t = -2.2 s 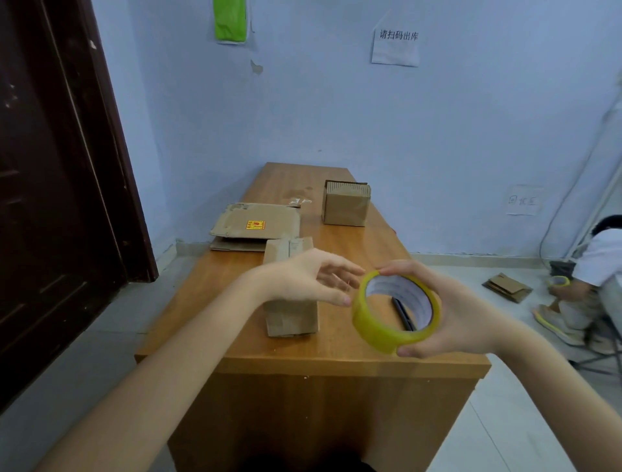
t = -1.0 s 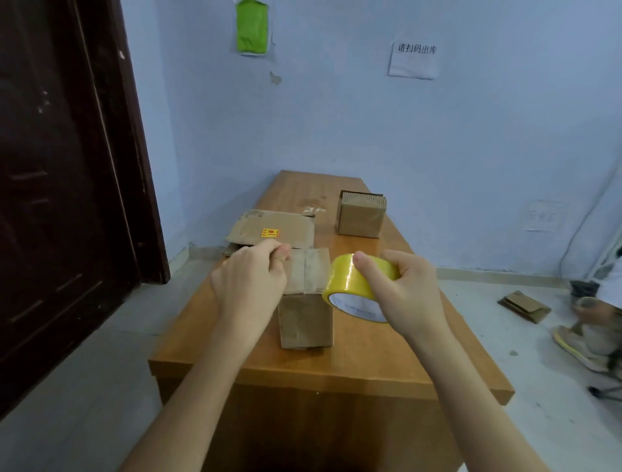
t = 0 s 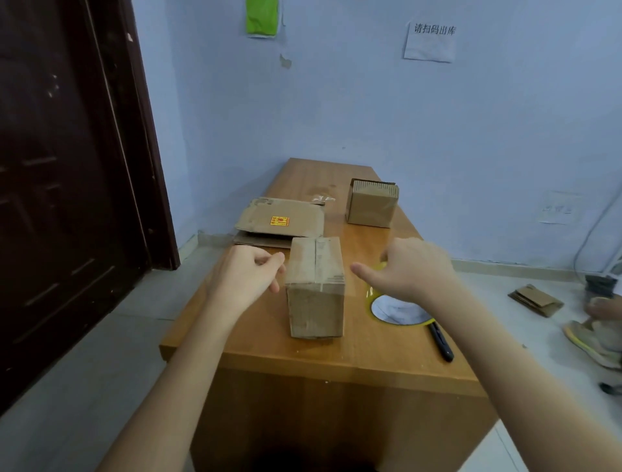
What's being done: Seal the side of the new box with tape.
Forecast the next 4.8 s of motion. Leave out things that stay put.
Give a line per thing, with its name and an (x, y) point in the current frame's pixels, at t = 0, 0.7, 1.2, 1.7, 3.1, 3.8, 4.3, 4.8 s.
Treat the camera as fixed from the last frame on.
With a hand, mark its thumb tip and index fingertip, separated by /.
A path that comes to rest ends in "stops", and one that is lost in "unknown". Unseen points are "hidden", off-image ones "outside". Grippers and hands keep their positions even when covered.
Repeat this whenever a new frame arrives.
yellow tape roll: (399, 300) (378, 291) (381, 301) (384, 308) (383, 320) (387, 317) (384, 315) (394, 308)
small closed cardboard box: (316, 286) (316, 286) (316, 286) (316, 286) (320, 288) (326, 281) stops
left hand: (284, 250)/(286, 272) (288, 263)/(288, 278) (290, 267)/(292, 284) (291, 296)/(285, 293) (326, 321)/(285, 268) (319, 316)/(328, 284) (336, 310)/(341, 284) (339, 296)/(340, 270)
right hand: (351, 258)/(399, 270) (340, 273)/(386, 274) (335, 281)/(388, 284) (333, 280)/(386, 287) (329, 280)/(380, 289) (338, 273)/(380, 288) (374, 288)/(376, 291) (378, 274)/(404, 294)

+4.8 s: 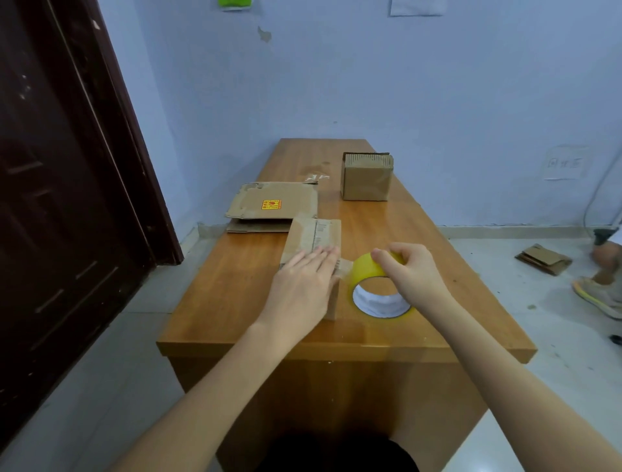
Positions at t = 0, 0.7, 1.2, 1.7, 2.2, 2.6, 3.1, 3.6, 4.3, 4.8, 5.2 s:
yellow tape roll: (381, 285) (396, 309) (406, 284) (383, 300) stops
black utility knife: (435, 306) (435, 306) (435, 306) (435, 306) (435, 306) (435, 306) (435, 306) (437, 300) (389, 259) (369, 271) (365, 283)
left hand: (333, 276)/(333, 249) (332, 273)/(333, 252) (330, 266)/(333, 248) (328, 257)/(334, 235) (327, 258)/(335, 234) (326, 257)/(334, 235) (327, 267)/(335, 236) (325, 269)/(344, 263) (329, 266)/(334, 251) (326, 263)/(334, 251) (324, 261)/(338, 249)
right hand: (372, 249)/(400, 268) (370, 266)/(398, 282) (343, 267)/(338, 251) (330, 292)/(334, 260) (319, 296)/(325, 255) (325, 293)/(331, 253) (334, 286)/(332, 264) (422, 284)/(442, 295) (401, 253)/(382, 255) (373, 256)/(372, 264) (376, 270)/(373, 284)

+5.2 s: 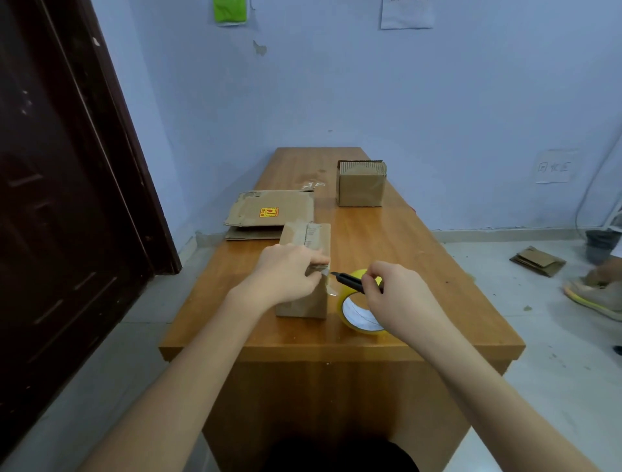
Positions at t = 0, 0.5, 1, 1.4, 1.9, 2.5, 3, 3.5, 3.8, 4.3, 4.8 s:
yellow tape roll: (363, 306) (363, 306) (363, 306) (363, 306) (363, 306) (363, 306) (363, 306) (367, 302) (365, 304) (395, 328) (388, 295)
black utility knife: (359, 284) (343, 312) (355, 299) (345, 315) (437, 277) (437, 288) (436, 293) hidden hidden hidden (445, 308)
left hand: (320, 265)/(333, 253) (321, 268)/(333, 256) (322, 264)/(333, 254) (321, 262)/(333, 254) (323, 270)/(335, 254) (322, 271)/(333, 255) (320, 272)/(333, 254) (319, 274)/(342, 244) (319, 267)/(344, 245) (323, 267)/(345, 245) (327, 272)/(341, 239)
right hand: (369, 272)/(367, 286) (349, 294)/(352, 308) (366, 287)/(370, 304) (353, 301)/(349, 307) (453, 279)/(445, 272) (437, 293)/(443, 293) (437, 299)/(450, 298) (332, 265)/(346, 280) (337, 273)/(336, 283) (364, 294)/(370, 305) (383, 281)/(391, 290)

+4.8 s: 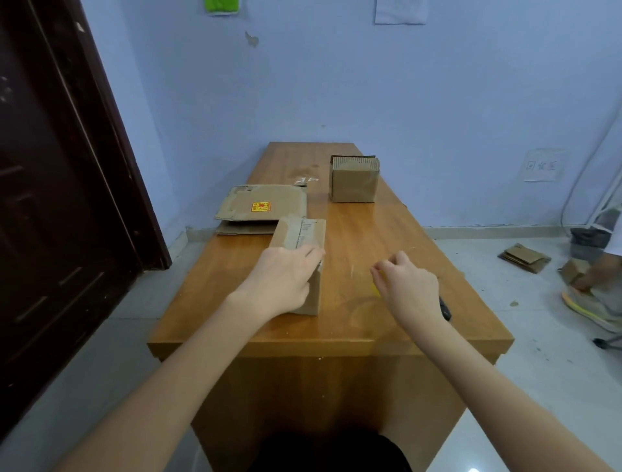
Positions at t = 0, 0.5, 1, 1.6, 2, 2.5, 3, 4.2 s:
yellow tape roll: (381, 289) (399, 295) stops
left hand: (320, 267)/(335, 234) (330, 253)/(336, 230) (306, 260)/(312, 239) (268, 275)/(281, 245) (273, 275)/(278, 248) (273, 265)/(280, 249) (276, 268)/(281, 249) (286, 265)/(278, 254)
right hand: (375, 277)/(383, 285) (379, 319)/(370, 275) (323, 279)/(304, 237) (323, 275)/(306, 252) (314, 276)/(307, 255) (313, 268)/(306, 255) (312, 268)/(307, 254) (295, 265)/(308, 259)

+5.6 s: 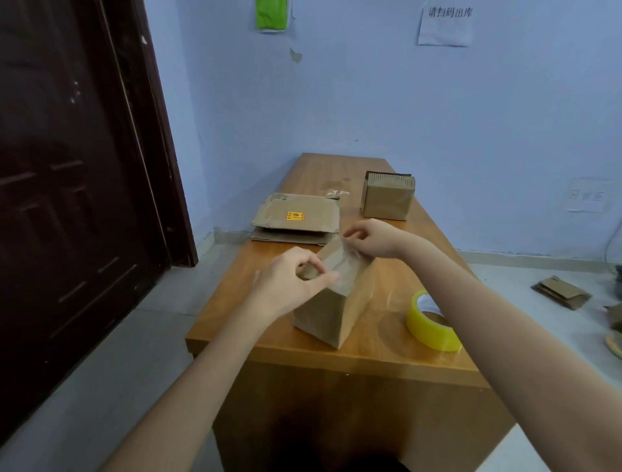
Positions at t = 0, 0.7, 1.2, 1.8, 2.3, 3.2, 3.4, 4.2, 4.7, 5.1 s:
yellow tape roll: (436, 322) (436, 322) (436, 322) (438, 320) (470, 296) (467, 271) (477, 241) (431, 252) (394, 261) (397, 293)
small closed cardboard box: (335, 291) (352, 289) (350, 286) stops
left hand: (338, 271)/(326, 272) (318, 250)/(324, 241) (337, 237)/(335, 222) (373, 240)/(380, 230) (413, 253)/(419, 237) (410, 240)/(415, 243) (419, 220)/(426, 234) (344, 216)/(331, 236) (312, 227)/(304, 241) (324, 261)/(313, 273)
right hand: (348, 241)/(342, 236) (366, 271)/(391, 280) (367, 251)/(395, 293) (418, 335)/(432, 278) (454, 325)/(452, 254) (473, 284)/(462, 227) (506, 223)/(486, 222) (433, 230)/(444, 240) (386, 254)/(397, 251) (390, 259)/(404, 280)

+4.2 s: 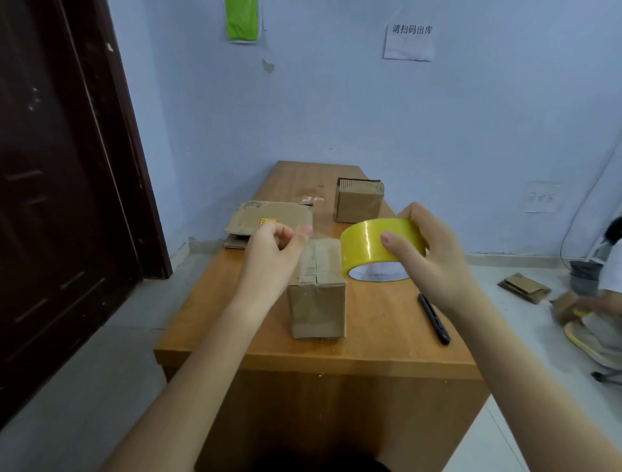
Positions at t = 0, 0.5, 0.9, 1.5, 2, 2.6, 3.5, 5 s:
yellow tape roll: (383, 250) (349, 260) (356, 291) (394, 297) (390, 294) (388, 302) stops
left hand: (309, 221)/(297, 240) (279, 232)/(272, 246) (292, 265)/(282, 277) (276, 261)/(269, 282) (277, 264)/(270, 281) (278, 260)/(269, 278) (279, 271)/(270, 293) (334, 301)/(326, 265)
right hand: (386, 230)/(398, 240) (345, 254)/(355, 252) (351, 259)/(365, 279) (345, 267)/(383, 276) (338, 276)/(379, 266) (334, 280)/(377, 277) (331, 278)/(370, 289) (336, 278)/(356, 277)

